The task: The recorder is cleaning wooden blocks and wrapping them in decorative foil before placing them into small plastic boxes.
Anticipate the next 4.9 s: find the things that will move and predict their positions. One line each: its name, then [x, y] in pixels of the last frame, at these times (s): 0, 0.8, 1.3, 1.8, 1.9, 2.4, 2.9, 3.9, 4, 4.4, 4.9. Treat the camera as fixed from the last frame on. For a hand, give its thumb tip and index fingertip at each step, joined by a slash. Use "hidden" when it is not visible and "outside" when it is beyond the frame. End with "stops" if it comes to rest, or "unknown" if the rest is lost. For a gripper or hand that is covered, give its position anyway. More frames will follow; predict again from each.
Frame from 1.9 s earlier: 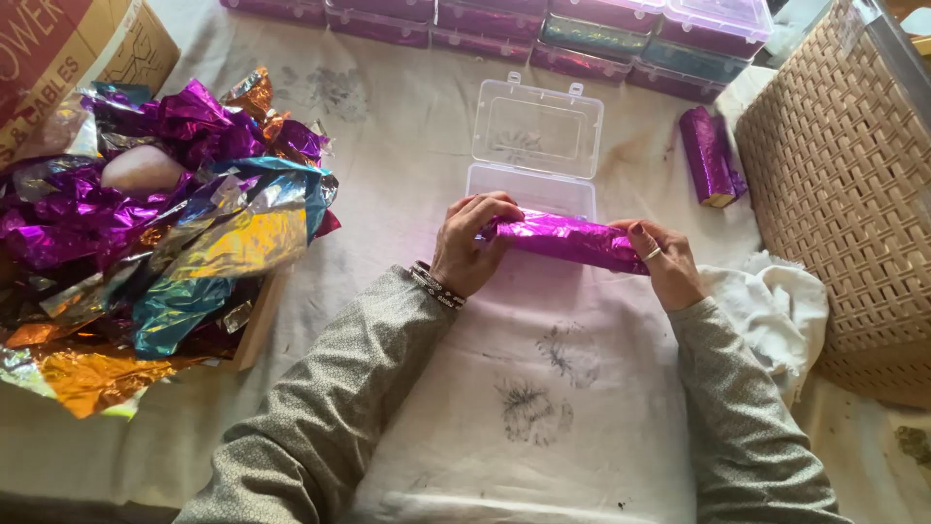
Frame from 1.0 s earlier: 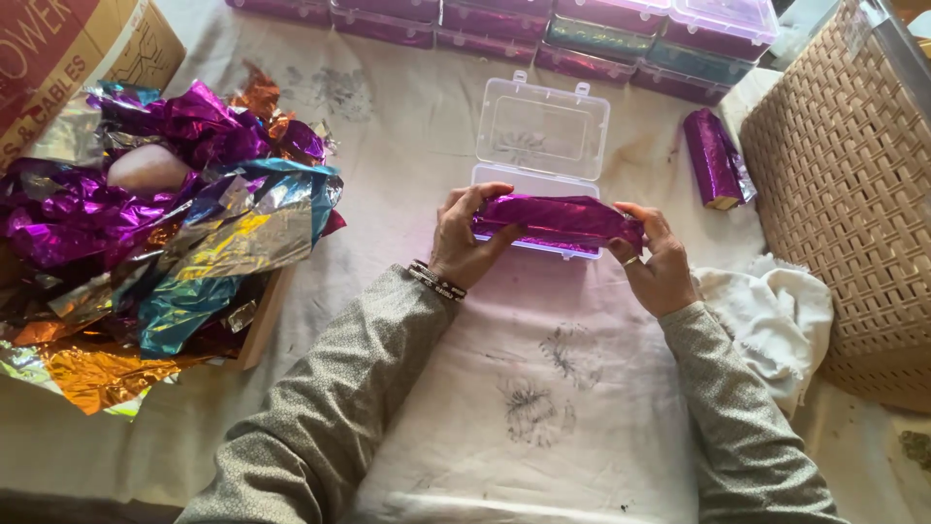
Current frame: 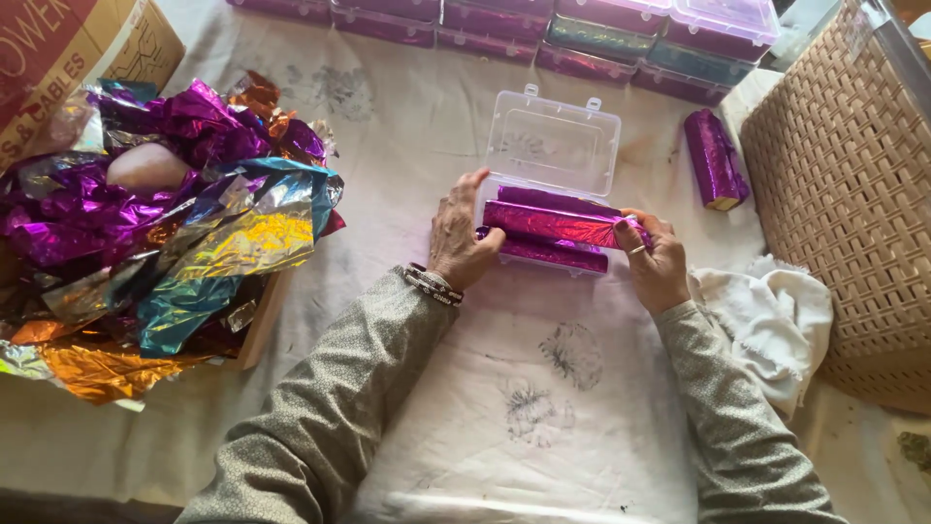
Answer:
purple foil-wrapped block: [559, 224] [545, 231] stops
purple foil-wrapped block: [713, 157] [713, 157] [713, 157] [713, 157] [713, 157] [706, 157] [665, 190] [659, 182] [648, 179] [575, 226] [562, 231]
left hand: [491, 233]/[479, 168] [502, 221]/[497, 216] [507, 215]/[474, 175] [481, 194]/[458, 168] [481, 194]/[459, 168] [477, 192]/[459, 168] [477, 194]/[459, 168] [483, 199]/[461, 162] [489, 214]/[466, 162] [527, 235]/[509, 141] [512, 229]/[519, 196]
right hand: [620, 225]/[622, 215] [598, 221]/[598, 223] [593, 226]/[597, 221] [645, 207]/[647, 203] [674, 191]/[682, 186] [708, 197]/[718, 182] [691, 223]/[696, 209] [715, 215]/[708, 208] [712, 213]/[698, 210] [660, 230]/[637, 229] [641, 224]/[616, 224]

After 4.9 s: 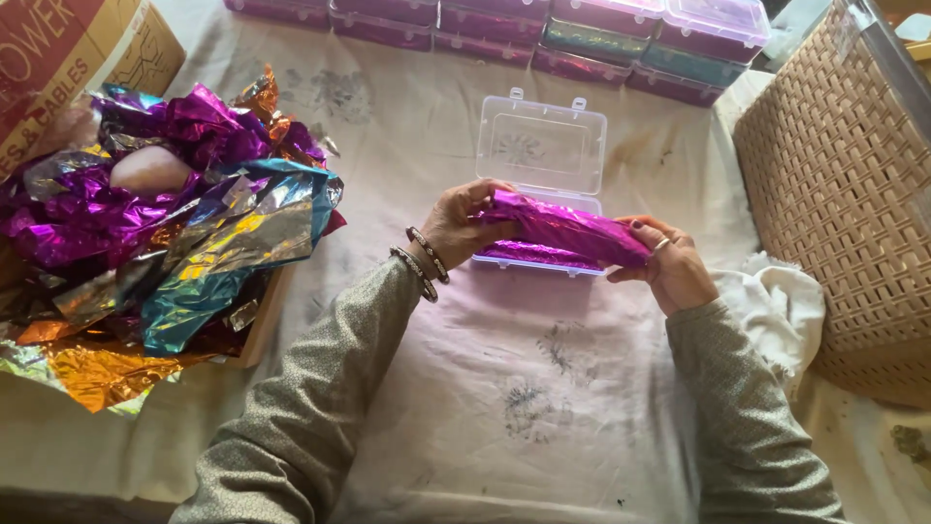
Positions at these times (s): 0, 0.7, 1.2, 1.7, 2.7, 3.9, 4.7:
purple foil-wrapped block: [567, 231] [561, 210] [554, 225] [543, 223] [567, 210] [540, 228] [540, 227]
clear plastic box with hinged lid: [538, 215] [538, 215] [538, 215] [538, 215] [538, 215] [546, 238] [548, 234]
left hand: [516, 230]/[522, 198] [505, 219]/[503, 195] [508, 229]/[508, 206] [490, 202]/[490, 193] [489, 235]/[477, 182] [497, 228]/[483, 198] [466, 191]/[478, 171]
right hand: [642, 225]/[617, 225] [614, 246]/[617, 213] [611, 241]/[611, 215] [589, 257]/[599, 218] [631, 222]/[624, 212] [589, 222]/[600, 226] [677, 201]/[622, 189]

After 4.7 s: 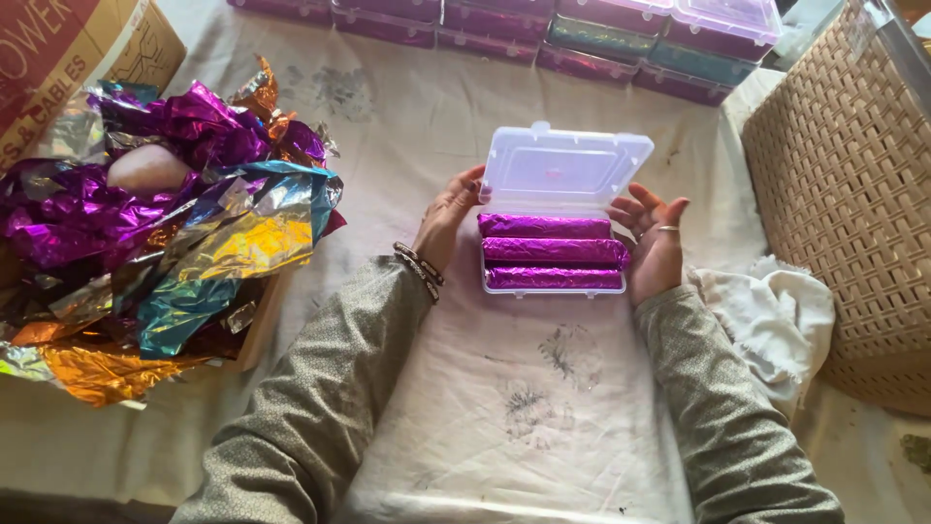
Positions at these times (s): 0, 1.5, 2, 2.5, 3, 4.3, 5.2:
clear plastic box with hinged lid: [554, 233] [549, 228] [549, 228] [558, 248] [555, 250] [537, 217] [554, 185]
left hand: [473, 188]/[485, 168] [481, 221]/[478, 160] [481, 222]/[470, 158] [491, 209]/[493, 203] [498, 246]/[514, 210] [486, 194]/[475, 159] [500, 218]/[474, 167]
right hand: [687, 200]/[631, 188] [630, 241]/[616, 204] [616, 241]/[614, 199] [669, 200]/[624, 208] [598, 230]/[605, 205] [594, 231]/[602, 193] [600, 225]/[617, 185]

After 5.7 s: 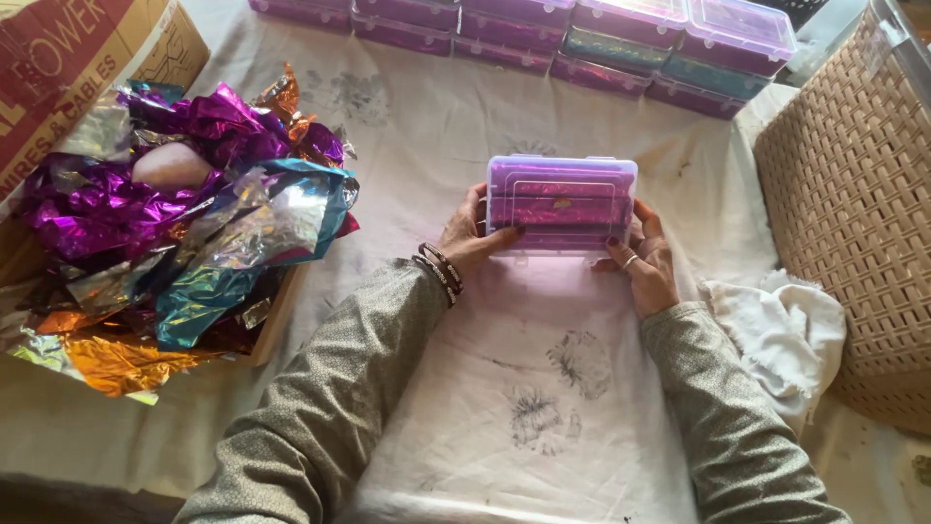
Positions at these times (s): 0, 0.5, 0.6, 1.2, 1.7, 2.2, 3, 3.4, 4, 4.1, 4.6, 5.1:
clear plastic box with hinged lid: [560, 205] [548, 207] [546, 205] [564, 195] [566, 38] outside outside outside outside outside stops
left hand: [520, 235]/[498, 183] [509, 213]/[471, 166] [509, 212]/[467, 164] [520, 219]/[498, 189] [514, 62]/[484, 79] outside outside outside outside outside outside [602, 269]/[620, 242]
right hand: [611, 237]/[627, 197] [615, 225]/[611, 208] [615, 225]/[610, 211] [633, 221]/[628, 202] [636, 220]/[619, 206] [632, 229]/[623, 214] [641, 225]/[629, 225] [632, 229]/[620, 229] [623, 234]/[613, 233] [621, 235]/[610, 234] stops

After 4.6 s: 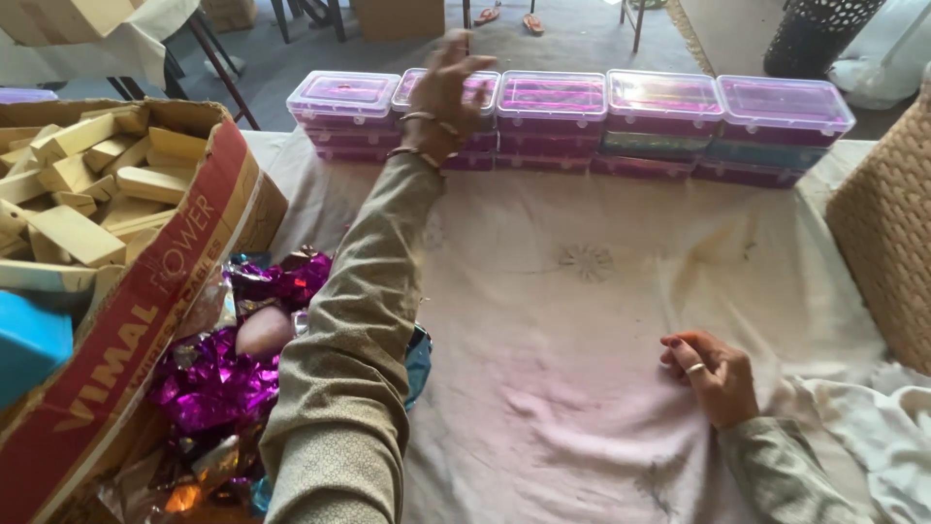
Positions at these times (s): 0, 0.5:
left hand: [486, 86]/[492, 62] [669, 385]/[684, 353]

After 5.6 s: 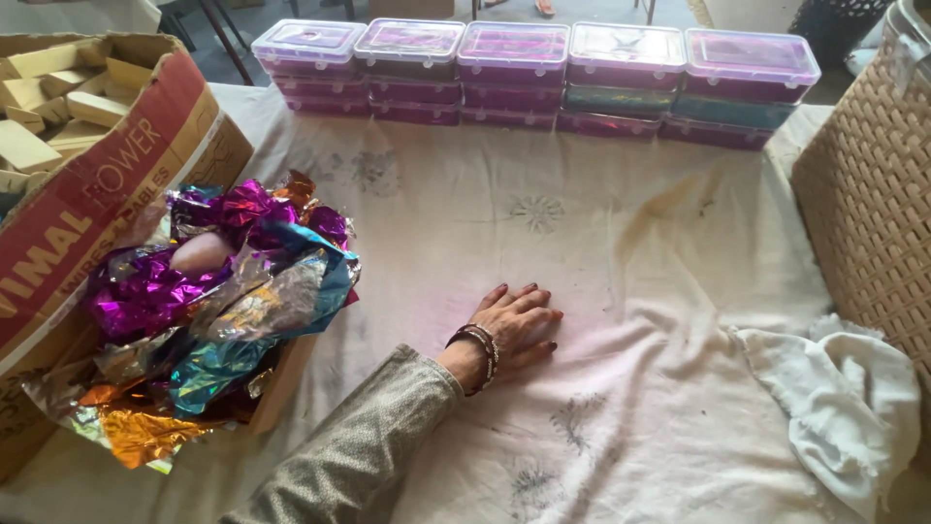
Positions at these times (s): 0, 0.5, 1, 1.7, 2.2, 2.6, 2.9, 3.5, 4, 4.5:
white cleaning cloth: [835, 408] [835, 408] [835, 408] [796, 350] [593, 288] [575, 291] stops
left hand: [551, 346]/[556, 313] [550, 345]/[554, 311] [559, 346]/[563, 313] [556, 339]/[560, 310] [555, 340]/[559, 309] [562, 344]/[568, 296] [580, 419]/[595, 365] outside/[456, 485] outside unknown

